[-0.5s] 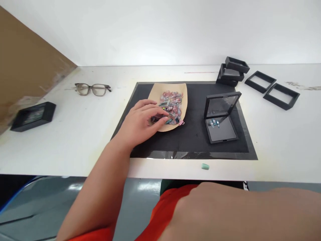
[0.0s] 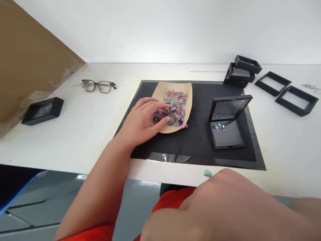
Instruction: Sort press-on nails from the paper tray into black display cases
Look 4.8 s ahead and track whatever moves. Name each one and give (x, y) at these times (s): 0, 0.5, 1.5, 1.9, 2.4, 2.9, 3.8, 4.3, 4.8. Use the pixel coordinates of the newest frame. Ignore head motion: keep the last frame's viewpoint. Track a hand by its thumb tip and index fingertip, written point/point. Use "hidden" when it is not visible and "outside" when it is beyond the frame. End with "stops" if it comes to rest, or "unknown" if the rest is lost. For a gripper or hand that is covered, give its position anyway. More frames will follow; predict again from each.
left hand: (169, 117)/(169, 109) (170, 119)/(171, 117) (164, 118)/(165, 113) (161, 118)/(165, 118) (159, 109)/(162, 112) (155, 108)/(158, 111) (153, 108)/(157, 107) (162, 117)/(163, 109) (162, 116)/(167, 114)

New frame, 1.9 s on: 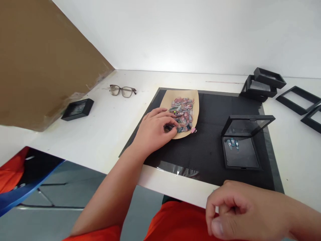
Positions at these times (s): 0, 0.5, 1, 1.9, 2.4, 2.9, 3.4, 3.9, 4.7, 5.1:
left hand: (174, 127)/(177, 127) (172, 119)/(175, 121) (169, 118)/(172, 120) (167, 117)/(171, 116) (174, 125)/(175, 117) (174, 125)/(179, 123) (170, 117)/(173, 118) (173, 116)/(176, 110) (184, 115)/(186, 105) (180, 112)/(188, 107)
right hand: (201, 239)/(217, 236) (202, 238)/(217, 234) (200, 236)/(213, 233) (205, 239)/(208, 233) outside/(207, 235) outside/(207, 232) outside/(207, 232) outside outside outside

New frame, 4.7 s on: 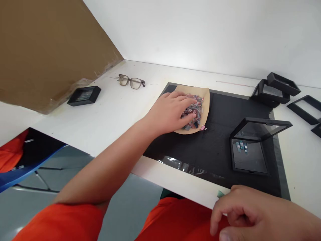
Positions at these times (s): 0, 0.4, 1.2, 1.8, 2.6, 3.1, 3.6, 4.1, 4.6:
gray-blue press-on nail: hidden hidden hidden hidden hidden hidden hidden (197, 102) (207, 114)
left hand: (194, 113)/(196, 103) (189, 110)/(196, 106) (196, 117)/(199, 113) (190, 108)/(195, 109) (189, 106)/(192, 107) (194, 116)/(193, 109) (191, 112)/(190, 113) (199, 105)/(191, 111) (225, 120)/(201, 123)
right hand: outside outside (208, 240)/(212, 240) (208, 239)/(210, 238) (208, 237)/(209, 236) (208, 236)/(209, 235) (207, 234)/(208, 233) (206, 235)/(206, 233) (210, 236)/(207, 232)

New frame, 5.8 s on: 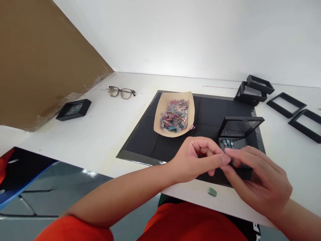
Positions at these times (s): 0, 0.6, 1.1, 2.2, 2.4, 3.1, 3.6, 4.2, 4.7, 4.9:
gray-blue press-on nail: hidden (229, 148) (241, 143) (237, 144) (237, 144) (238, 146) (241, 143) stops
left hand: (244, 168)/(220, 165) (243, 153)/(223, 159) (235, 148)/(216, 171) (243, 168)/(222, 184) (239, 165)/(221, 185) (164, 97)/(159, 101) (163, 113)/(169, 107) (180, 124)/(185, 126) stops
right hand: (227, 158)/(221, 152) (228, 151)/(217, 142) (244, 149)/(237, 143) (239, 148)/(235, 142) (239, 148)/(235, 142) (239, 149)/(238, 146) (240, 147)/(247, 147) stops

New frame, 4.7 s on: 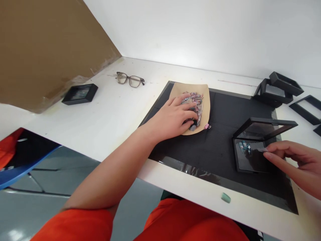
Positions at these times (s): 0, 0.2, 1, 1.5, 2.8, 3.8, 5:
gray-blue press-on nail: (262, 150) (261, 150) (262, 148) (281, 142) (222, 142) hidden (180, 148)
teal pointed press-on nail: hidden hidden (195, 107) (174, 95) hidden (274, 149) (260, 148)
left hand: (192, 121)/(195, 123) (192, 121)/(195, 125) (197, 110)/(189, 116) (195, 102)/(184, 115) (221, 150)/(210, 147) (212, 155)/(201, 161) (188, 123)/(192, 121)
right hand: (263, 153)/(266, 154) (262, 153)/(265, 154) (264, 153)/(265, 152) (278, 146)/(278, 145) (216, 147)/(218, 144) (275, 155)/(269, 145) (259, 156)/(255, 146)

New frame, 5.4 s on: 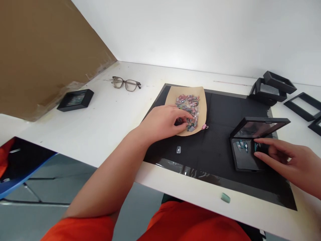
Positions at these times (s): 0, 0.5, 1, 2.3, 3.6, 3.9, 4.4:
gray-blue press-on nail: (179, 149) (179, 149) (179, 149) (179, 149) (215, 152) (235, 177) (237, 168)
left hand: (185, 123)/(190, 120) (185, 117)/(193, 114) (184, 119)/(188, 123) (188, 127)/(191, 133) (223, 159)/(206, 147) (248, 183)/(238, 180) (246, 179)/(239, 176)
right hand: (255, 153)/(252, 143) (254, 155)/(248, 145) (252, 152)/(248, 143) (260, 154)/(254, 157) (263, 154)/(253, 153) (260, 164)/(250, 156) (244, 181)/(232, 167)

